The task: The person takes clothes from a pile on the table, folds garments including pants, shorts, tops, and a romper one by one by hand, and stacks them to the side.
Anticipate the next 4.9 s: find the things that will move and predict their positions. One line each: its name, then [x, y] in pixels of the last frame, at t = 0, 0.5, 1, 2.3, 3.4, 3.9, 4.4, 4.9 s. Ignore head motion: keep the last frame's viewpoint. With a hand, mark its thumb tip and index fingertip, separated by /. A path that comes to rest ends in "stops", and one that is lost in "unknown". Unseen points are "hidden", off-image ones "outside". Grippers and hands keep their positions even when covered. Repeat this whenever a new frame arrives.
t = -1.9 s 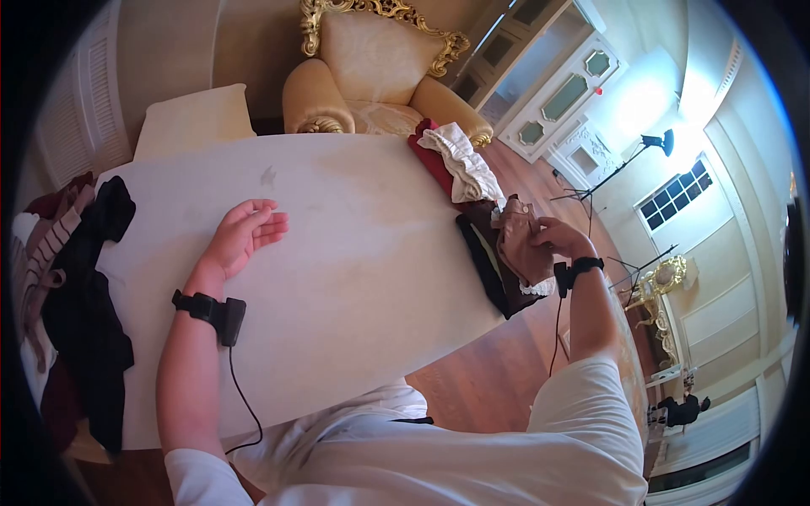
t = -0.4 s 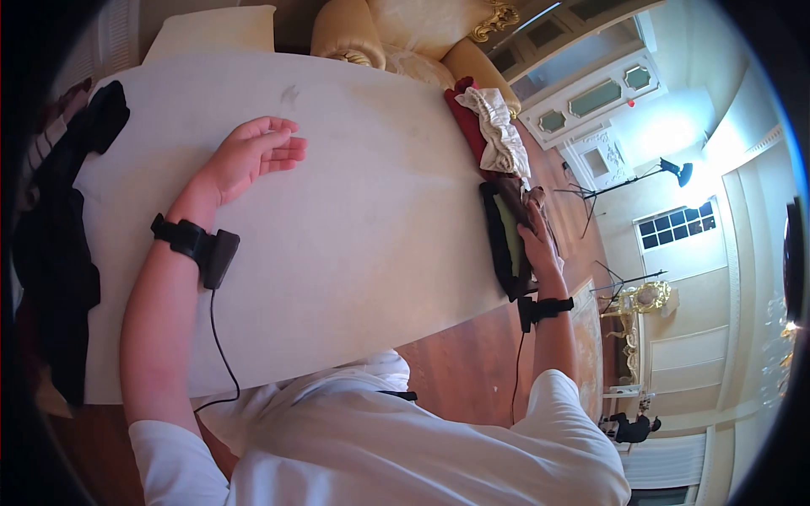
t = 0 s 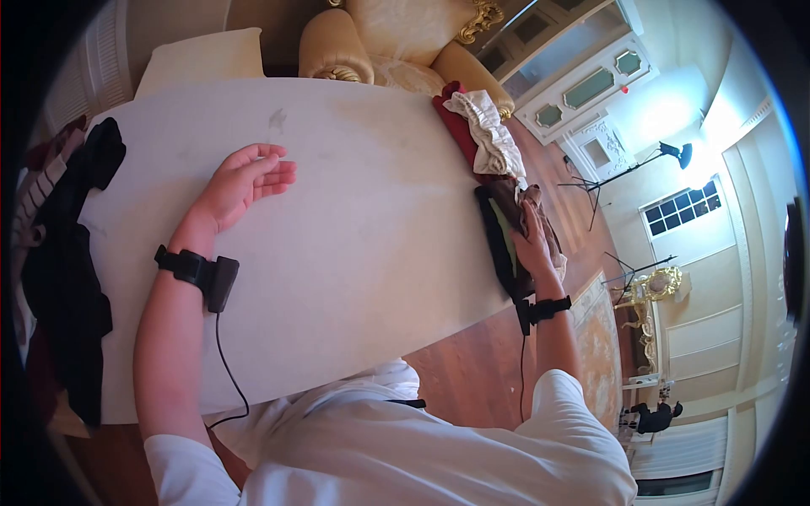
right hand: [509, 234]/[527, 200] [500, 241]/[526, 201] [508, 243]/[526, 199] [533, 202]/[543, 196] [523, 205]/[532, 192] [521, 207]/[530, 191] [526, 193]/[538, 182] [476, 173]/[477, 163]

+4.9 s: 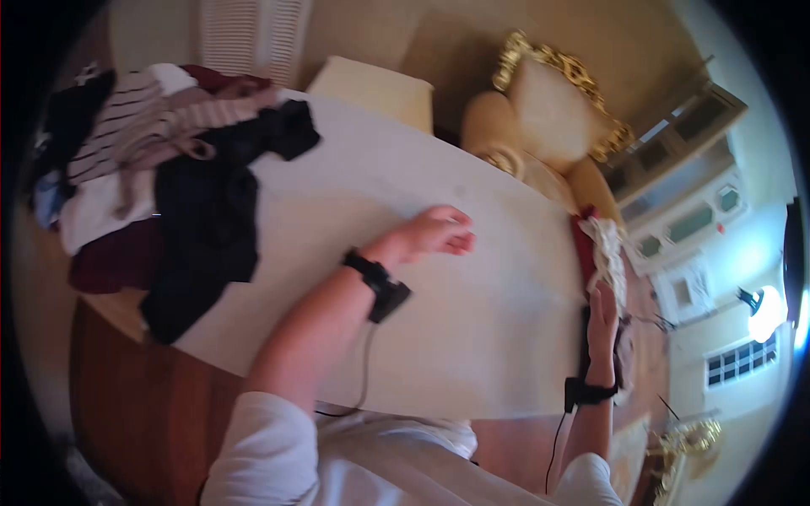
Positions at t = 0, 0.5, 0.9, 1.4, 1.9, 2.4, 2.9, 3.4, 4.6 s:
pinkish-brown romper with straps and white buttons: [184, 142] [184, 142] [184, 142] [184, 142] [184, 142] [158, 141] [193, 89] [454, 160] [423, 249]
left hand: [469, 224]/[470, 226] [464, 218]/[466, 215] [460, 221]/[468, 216] [450, 225]/[452, 218] [209, 144]/[214, 127] [143, 145]/[141, 145] unknown
right hand: [594, 293]/[595, 285] [484, 210]/[476, 205] [473, 208]/[465, 208] [465, 206]/[459, 206] [459, 206]/[454, 207] [458, 207]/[453, 209] [459, 207]/[454, 208] [471, 201]/[457, 201] [511, 205]/[502, 203]

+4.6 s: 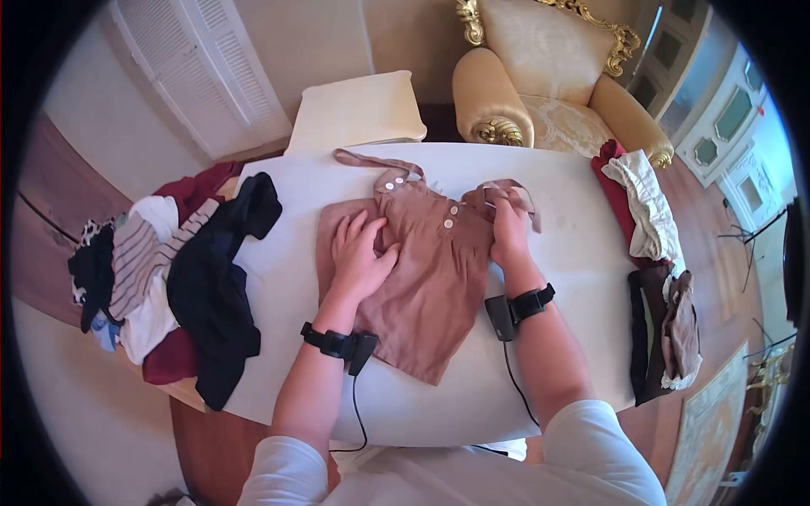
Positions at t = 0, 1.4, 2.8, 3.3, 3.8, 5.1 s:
pinkish-brown romper with straps and white buttons: [415, 272] [400, 266] [430, 245] [431, 240] [421, 237] [420, 233]
left hand: [394, 247]/[379, 220] [365, 253]/[339, 227] [413, 315]/[411, 306] [383, 305]/[380, 287] [371, 243]/[367, 243] [368, 264]/[357, 230]
right hand: [497, 188]/[489, 188] [472, 221]/[476, 217] [482, 216]/[488, 209] [483, 216]/[491, 211] [427, 270]/[431, 238] [495, 242]/[490, 229]

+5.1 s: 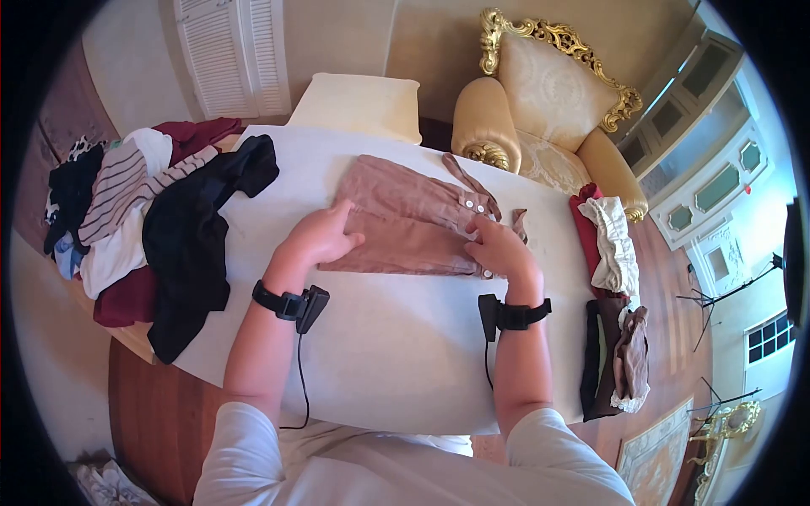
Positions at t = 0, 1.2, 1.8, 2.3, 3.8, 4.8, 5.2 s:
pinkish-brown romper with straps and white buttons: [411, 221] [409, 227] [403, 239] [396, 244] [422, 256] [403, 254] [402, 247]
left hand: [355, 241]/[349, 208] [353, 244]/[348, 196] [373, 248]/[383, 191] [360, 272]/[364, 254] [394, 274]/[397, 265] [365, 277]/[358, 260] [370, 272]/[356, 260]
right hand: [474, 246]/[472, 234] [448, 278]/[458, 270] [424, 266]/[416, 224] [430, 272]/[432, 257] [449, 276]/[458, 273] [433, 278]/[446, 282] [437, 296]/[446, 292]

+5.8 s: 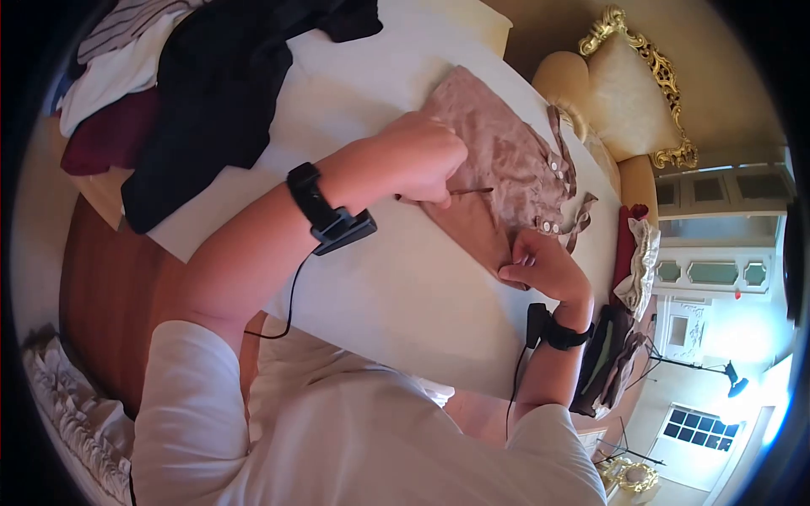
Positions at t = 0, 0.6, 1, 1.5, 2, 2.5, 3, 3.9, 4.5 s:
pinkish-brown romper with straps and white buttons: [491, 177] [476, 191] [468, 192] [488, 214] [483, 211] [492, 216] [505, 218] [523, 207] [520, 215]
left hand: [438, 194]/[429, 176] [438, 130]/[417, 103] [430, 126]/[425, 95] [435, 174]/[449, 164] [441, 164]/[455, 156] [445, 186]/[446, 179] [464, 209]/[464, 195] [426, 255]/[435, 222] [424, 275]/[425, 249]
right hand: [506, 274]/[522, 263] [513, 174]/[521, 159] [471, 108]/[470, 84] [512, 202]/[507, 176] [508, 192]/[497, 174] [509, 208]/[499, 186] [532, 217]/[532, 201] [538, 264]/[530, 226] [519, 265]/[515, 240]

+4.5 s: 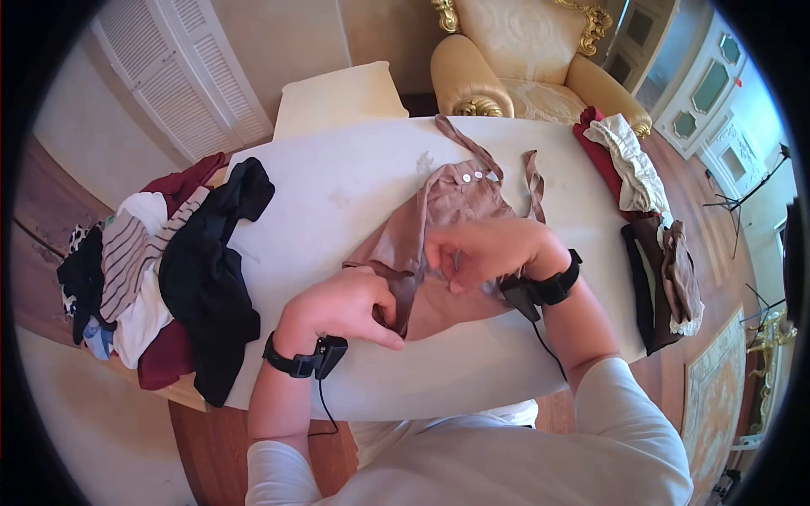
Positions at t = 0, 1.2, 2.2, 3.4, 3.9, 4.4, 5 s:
pinkish-brown romper with straps and white buttons: [433, 250] [433, 263] [436, 264] [443, 242] [456, 250] stops
left hand: [390, 345]/[384, 326] [380, 262]/[383, 259] [401, 277]/[405, 270] [396, 314]/[376, 297] [360, 322]/[372, 316] [393, 327]/[389, 319] [395, 330]/[330, 278]
right hand: [462, 287]/[443, 272] [432, 225]/[420, 216] [449, 232]/[431, 226] [433, 307]/[429, 305] [446, 325]/[441, 325] [433, 277]/[425, 270] [439, 290]/[431, 290]

